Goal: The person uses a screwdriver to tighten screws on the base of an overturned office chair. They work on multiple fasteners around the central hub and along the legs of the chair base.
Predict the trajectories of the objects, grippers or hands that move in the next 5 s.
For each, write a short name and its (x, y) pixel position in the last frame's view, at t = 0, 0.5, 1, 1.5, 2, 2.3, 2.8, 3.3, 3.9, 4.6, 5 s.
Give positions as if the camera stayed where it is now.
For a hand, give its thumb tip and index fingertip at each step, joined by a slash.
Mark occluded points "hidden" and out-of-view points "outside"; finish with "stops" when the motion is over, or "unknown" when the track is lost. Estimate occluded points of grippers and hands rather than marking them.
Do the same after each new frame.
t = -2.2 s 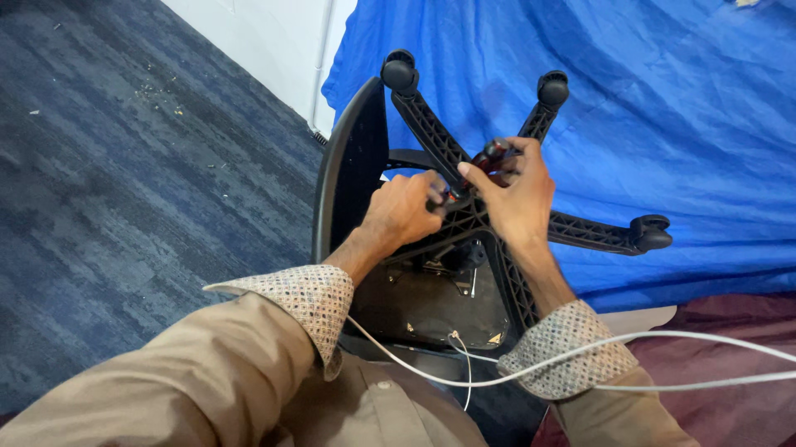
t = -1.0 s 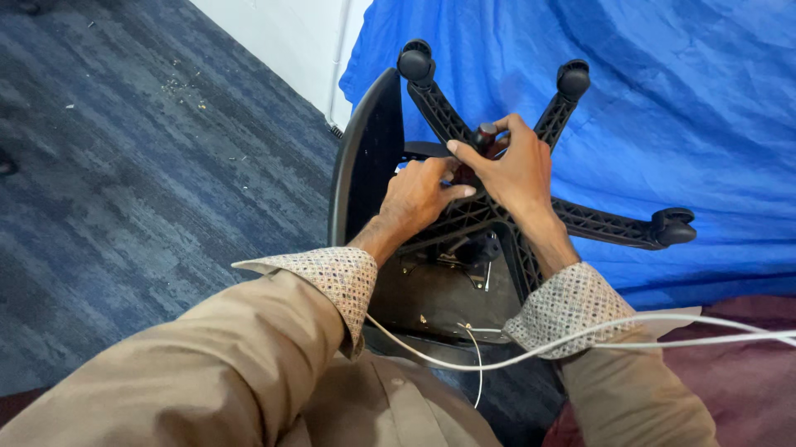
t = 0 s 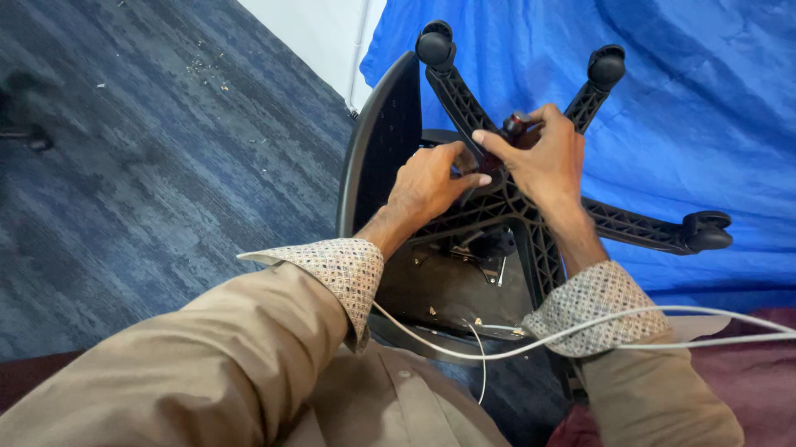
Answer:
screwdriver with dark red and black handle: (499, 150) (489, 152) (488, 153) (491, 156) (490, 158) (486, 161) (483, 167) (488, 169) (489, 168) (490, 171) (495, 172)
left hand: (485, 181)/(467, 168) (491, 187)/(474, 167) (488, 190)/(465, 170) (488, 186)/(480, 165) (487, 187)/(479, 166) (485, 199)/(472, 174) stops
right hand: (484, 135)/(522, 128) (479, 146)/(513, 129) (474, 140)/(505, 127) (487, 146)/(501, 124) (497, 146)/(497, 117) (477, 145)/(512, 135) (478, 154)/(504, 143) (484, 159)/(507, 150) (488, 164)/(503, 150) (498, 172)/(508, 142) (495, 168)/(511, 154)

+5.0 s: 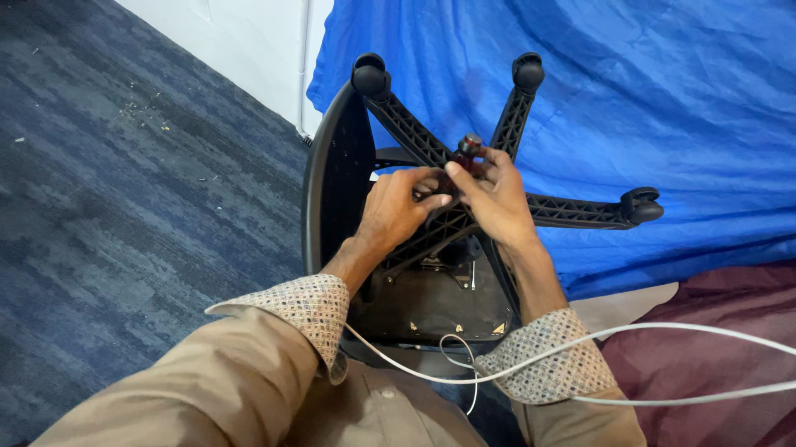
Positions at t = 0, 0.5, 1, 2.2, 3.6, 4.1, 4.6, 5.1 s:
screwdriver with dark red and black handle: (455, 171) (448, 180) (452, 178) (455, 145) (444, 150) (442, 149) (447, 154) (456, 159)
left hand: (451, 199)/(441, 173) (455, 203)/(436, 172) (456, 201)/(438, 188) (451, 177)/(443, 150) (443, 178)/(432, 164) (441, 178)/(430, 159) (443, 184)/(432, 168) (454, 187)/(444, 165)
right hand: (454, 167)/(470, 150) (440, 164)/(458, 144) (439, 171)/(463, 160) (458, 142)/(459, 116) (440, 150)/(464, 134) (432, 151)/(457, 133) (434, 151)/(459, 145) (445, 155)/(469, 160)

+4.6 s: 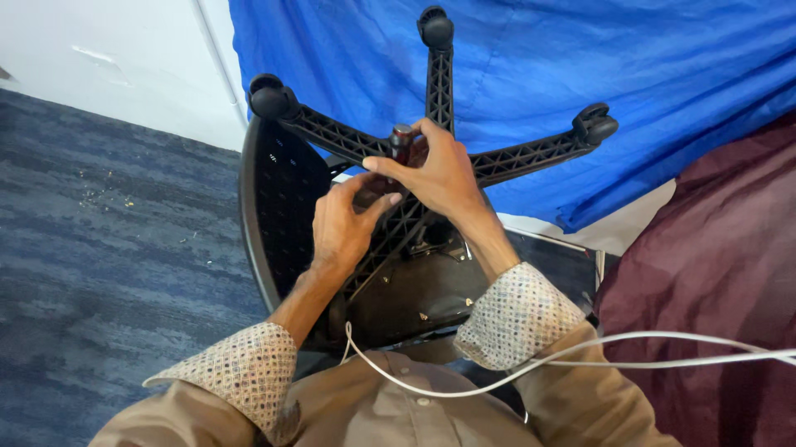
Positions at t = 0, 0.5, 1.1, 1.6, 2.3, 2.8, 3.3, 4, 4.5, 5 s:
screwdriver with dark red and black handle: (392, 163) (404, 164) (404, 155) (364, 165) (375, 189) (378, 201) (371, 219) (371, 234) (374, 251) (370, 255)
left hand: (398, 197)/(382, 181) (409, 198)/(393, 175) (403, 190)/(382, 167) (370, 190)/(364, 164) (378, 219)/(381, 200) (367, 227)/(380, 207) (363, 235)/(383, 235) (365, 236)/(384, 245) (378, 249)/(379, 258) (382, 252)/(389, 258)
right hand: (376, 166)/(403, 147) (391, 163)/(421, 158) (382, 156)/(411, 142) (359, 149)/(389, 134) (372, 170)/(407, 172) (370, 205)/(385, 196) (349, 220)/(375, 215) (355, 232)/(376, 235) (360, 238)/(367, 261) (350, 249)/(366, 255)

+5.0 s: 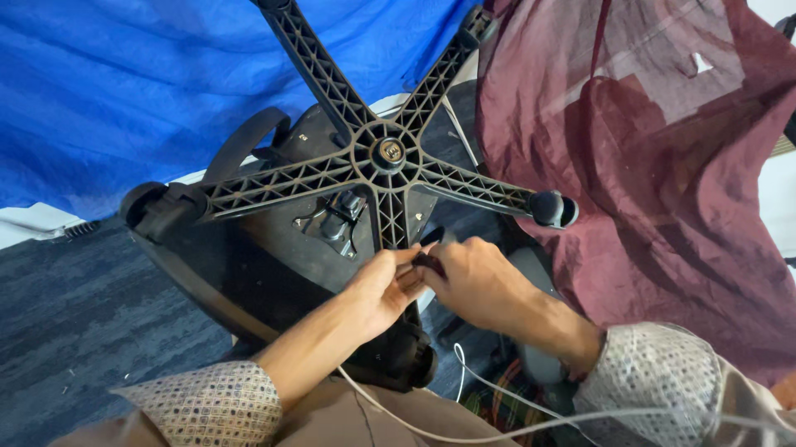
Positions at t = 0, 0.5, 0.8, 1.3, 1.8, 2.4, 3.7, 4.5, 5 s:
screwdriver with dark red and black handle: (423, 261) (422, 259) (425, 258) (422, 255) (424, 263) (423, 250) (425, 268) (428, 262) (435, 274)
right hand: (422, 273)/(433, 265) (419, 277)/(438, 260) (416, 271)/(431, 263) (426, 272)/(447, 256) (412, 259)/(444, 278) (411, 265)/(430, 260) (406, 254)/(426, 294) (422, 272)/(447, 295) (426, 272)/(440, 303)

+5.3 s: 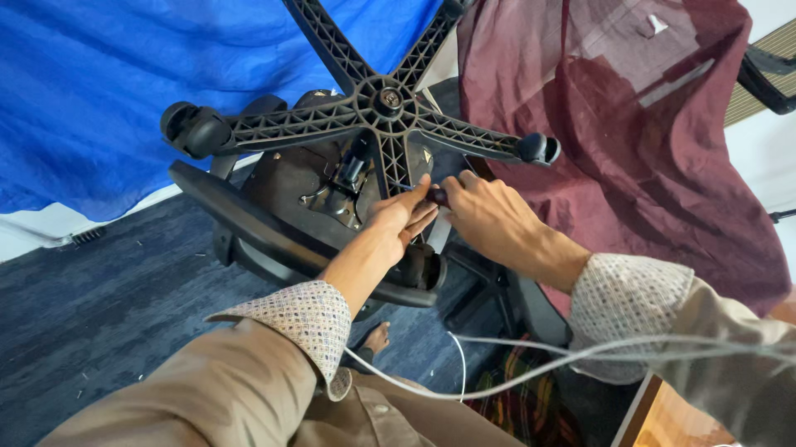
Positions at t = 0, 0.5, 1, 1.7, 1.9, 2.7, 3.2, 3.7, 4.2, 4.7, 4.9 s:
screwdriver with dark red and black handle: (435, 195) (443, 200) (442, 205) (470, 186) (467, 186) (465, 184) (460, 187) (424, 191) (433, 203) stops
left hand: (426, 184)/(430, 193) (424, 187)/(431, 194) (434, 190)/(440, 204) (406, 207)/(393, 192) (405, 210)/(397, 191) (431, 230)/(416, 204) (412, 233)/(408, 203) (405, 212)/(398, 186) (413, 197)/(421, 201) (415, 192)/(424, 196) (419, 194)/(426, 197)
right hand: (446, 215)/(460, 198) (441, 186)/(443, 221) (443, 202)/(444, 228) (475, 194)/(476, 212) (473, 196)/(475, 209) (472, 195)/(480, 197) (467, 195)/(474, 193) (426, 205)/(445, 189) (422, 188)/(433, 216) (430, 206)/(449, 225) (430, 191)/(440, 219)

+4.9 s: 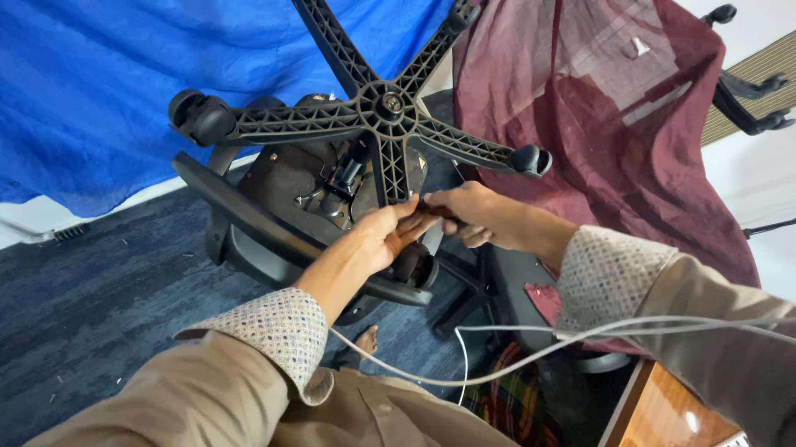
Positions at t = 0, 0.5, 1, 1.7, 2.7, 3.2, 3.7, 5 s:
right hand: (427, 196)/(436, 223) (429, 205)/(447, 229) (430, 213)/(446, 215) (433, 208)/(463, 233) (440, 220)/(464, 205) (445, 201)/(460, 212) (440, 192)/(443, 224) (443, 190)/(451, 230)

